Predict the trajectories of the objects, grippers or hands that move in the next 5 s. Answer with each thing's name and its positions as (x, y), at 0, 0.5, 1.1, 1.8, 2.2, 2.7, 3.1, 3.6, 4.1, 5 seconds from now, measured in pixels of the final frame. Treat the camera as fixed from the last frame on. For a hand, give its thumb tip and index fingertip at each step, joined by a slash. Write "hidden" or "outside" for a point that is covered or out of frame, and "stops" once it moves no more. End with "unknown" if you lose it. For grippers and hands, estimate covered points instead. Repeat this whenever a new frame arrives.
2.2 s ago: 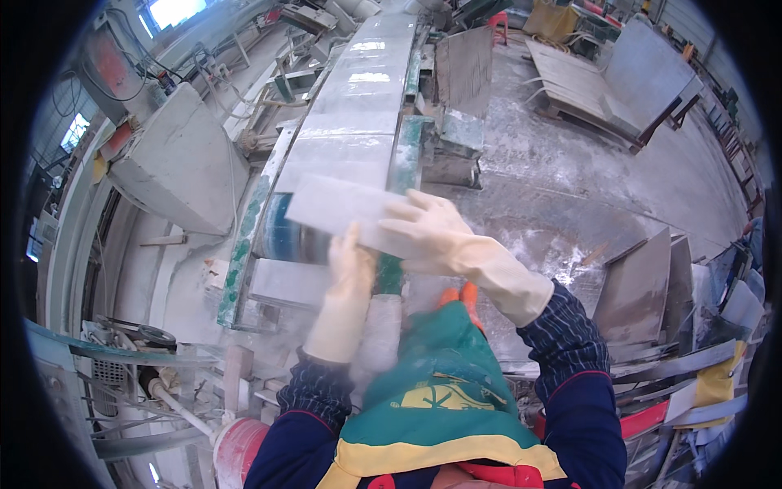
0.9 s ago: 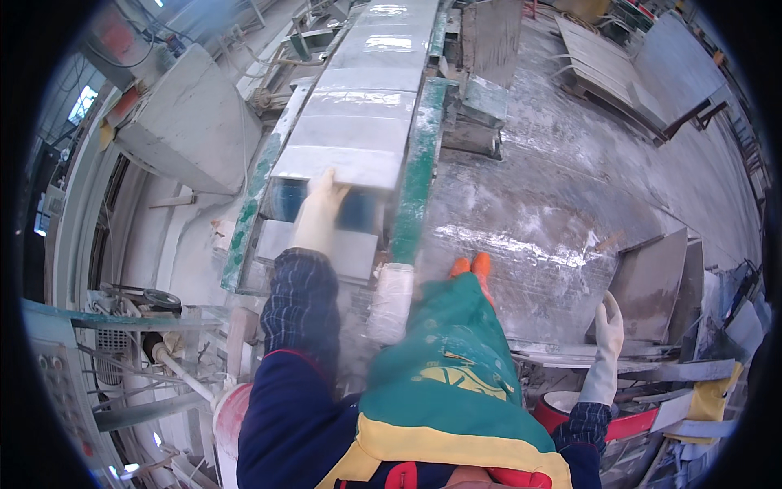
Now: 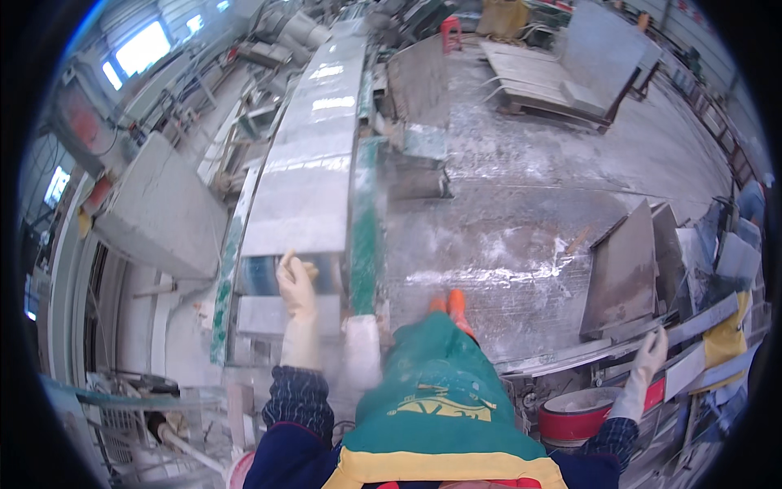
left hand: (296, 259)/(296, 251) (387, 253)/(390, 234) (376, 254)/(376, 235) (378, 255)/(378, 237) (378, 255)/(380, 237) (380, 255)/(381, 238) stops
right hand: (650, 334)/(660, 325) (660, 377)/(661, 380) (659, 373)/(670, 380) (656, 376)/(667, 382) (654, 378)/(665, 384) (651, 380)/(663, 384) (649, 381)/(660, 385) (646, 384)/(658, 387) (656, 377)/(665, 379) (661, 373)/(670, 376)

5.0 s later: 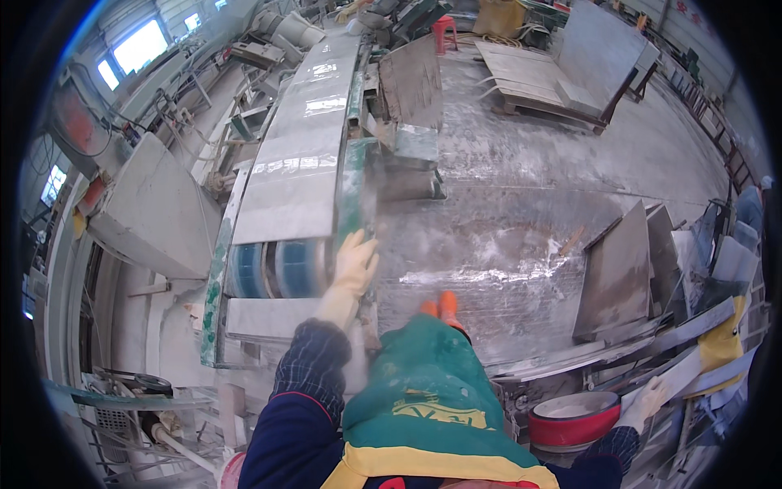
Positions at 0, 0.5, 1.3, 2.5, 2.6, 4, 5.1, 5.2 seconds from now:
white rectangular marble tile: (666, 384) (666, 384) (681, 377) (278, 254) (280, 252) (280, 240) (293, 230) (293, 230)
left hand: (374, 256)/(374, 241) (382, 254)/(383, 243) (384, 248)/(384, 237) (276, 261)/(271, 255) (280, 259)/(274, 253) (274, 248)/(280, 252) (374, 263)/(377, 244) (374, 262)/(377, 244)
right hand: (655, 377)/(664, 380) (635, 388)/(647, 391) (662, 368)/(668, 368) (521, 254)/(526, 230) (582, 280)/(587, 269) (576, 327)/(578, 318) (663, 375)/(669, 383) (663, 376)/(669, 384)

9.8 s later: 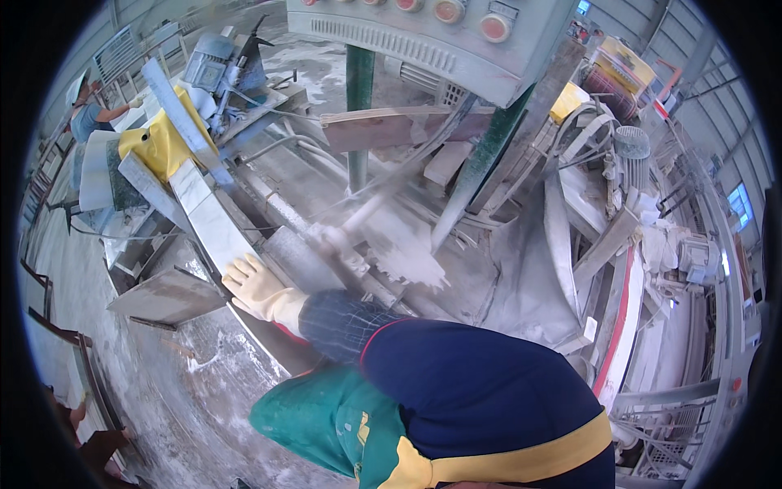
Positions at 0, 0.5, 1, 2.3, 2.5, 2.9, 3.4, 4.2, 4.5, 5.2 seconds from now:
white rectangular marble tile: (225, 241) (225, 241) (225, 241) (225, 241) (225, 241) (241, 271) (245, 277) (232, 287) (184, 455) outside
left hand: outside outside outside/(266, 488) outside outside outside outside outside (202, 445)/(191, 423) outside
right hand: (234, 302)/(227, 279) (246, 307)/(235, 285) (264, 309)/(249, 289) (252, 322)/(246, 297) (241, 313)/(238, 279) (229, 289)/(226, 264) (238, 301)/(233, 269) (261, 306)/(235, 266) (222, 410)/(181, 426) (189, 358)/(168, 358)

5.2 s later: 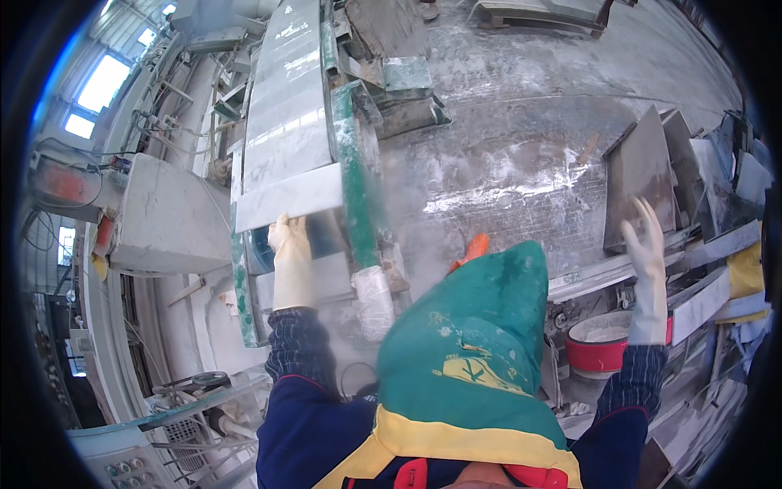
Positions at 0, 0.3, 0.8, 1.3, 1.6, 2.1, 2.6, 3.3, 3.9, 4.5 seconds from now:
white rectangular marble tile: (288, 199) (291, 203) (289, 196) (290, 194) (291, 192) (291, 188) (288, 180) stops
white marble tile with grey veins: (700, 306) (700, 306) (700, 306) (700, 306) (700, 306) (700, 306) (700, 306) (700, 306) (669, 310) (662, 324)
left hand: (284, 213)/(281, 209) (286, 215)/(281, 211) (285, 209)/(280, 205) (285, 206)/(292, 213) (283, 205)/(292, 211) (276, 208)/(285, 206) (297, 207)/(294, 197) (384, 156)/(384, 140) (385, 168)/(390, 154) (383, 196)/(377, 187)
right hand: (628, 226)/(637, 201) (660, 306)/(672, 296) (649, 313)/(664, 305) (643, 314)/(657, 307) (649, 314)/(662, 309) (664, 314)/(678, 312) (657, 316)/(665, 315) (642, 307)/(659, 311) (650, 300)/(666, 303) (670, 296)/(681, 302)

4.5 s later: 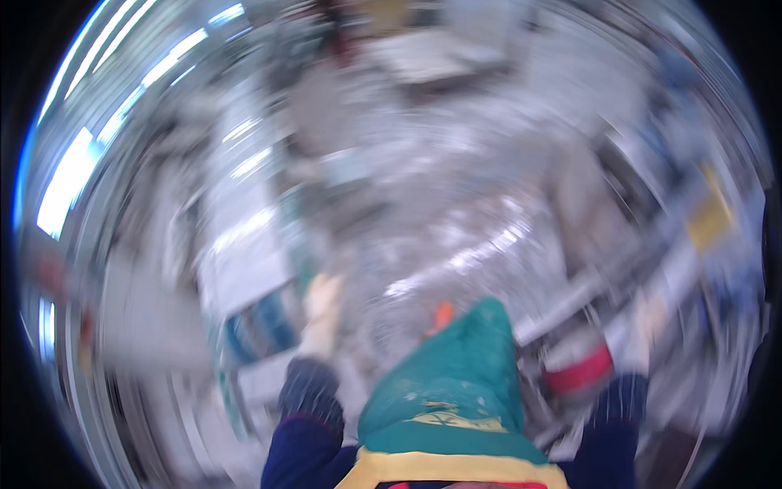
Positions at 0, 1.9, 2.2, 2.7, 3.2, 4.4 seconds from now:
white marble tile with grey veins: (641, 320) (267, 301) (262, 317) (263, 304) (261, 302) (261, 297)
left hand: (341, 286)/(335, 279) (276, 302)/(276, 298) (265, 319)/(262, 318) (268, 305)/(266, 306) (263, 305)/(262, 305) (262, 302)/(272, 304)
right hand: (637, 293)/(652, 293) (440, 242)/(428, 217) (632, 273)/(640, 258) (644, 302)/(653, 296) (637, 311)/(648, 303) (626, 320)/(640, 311)

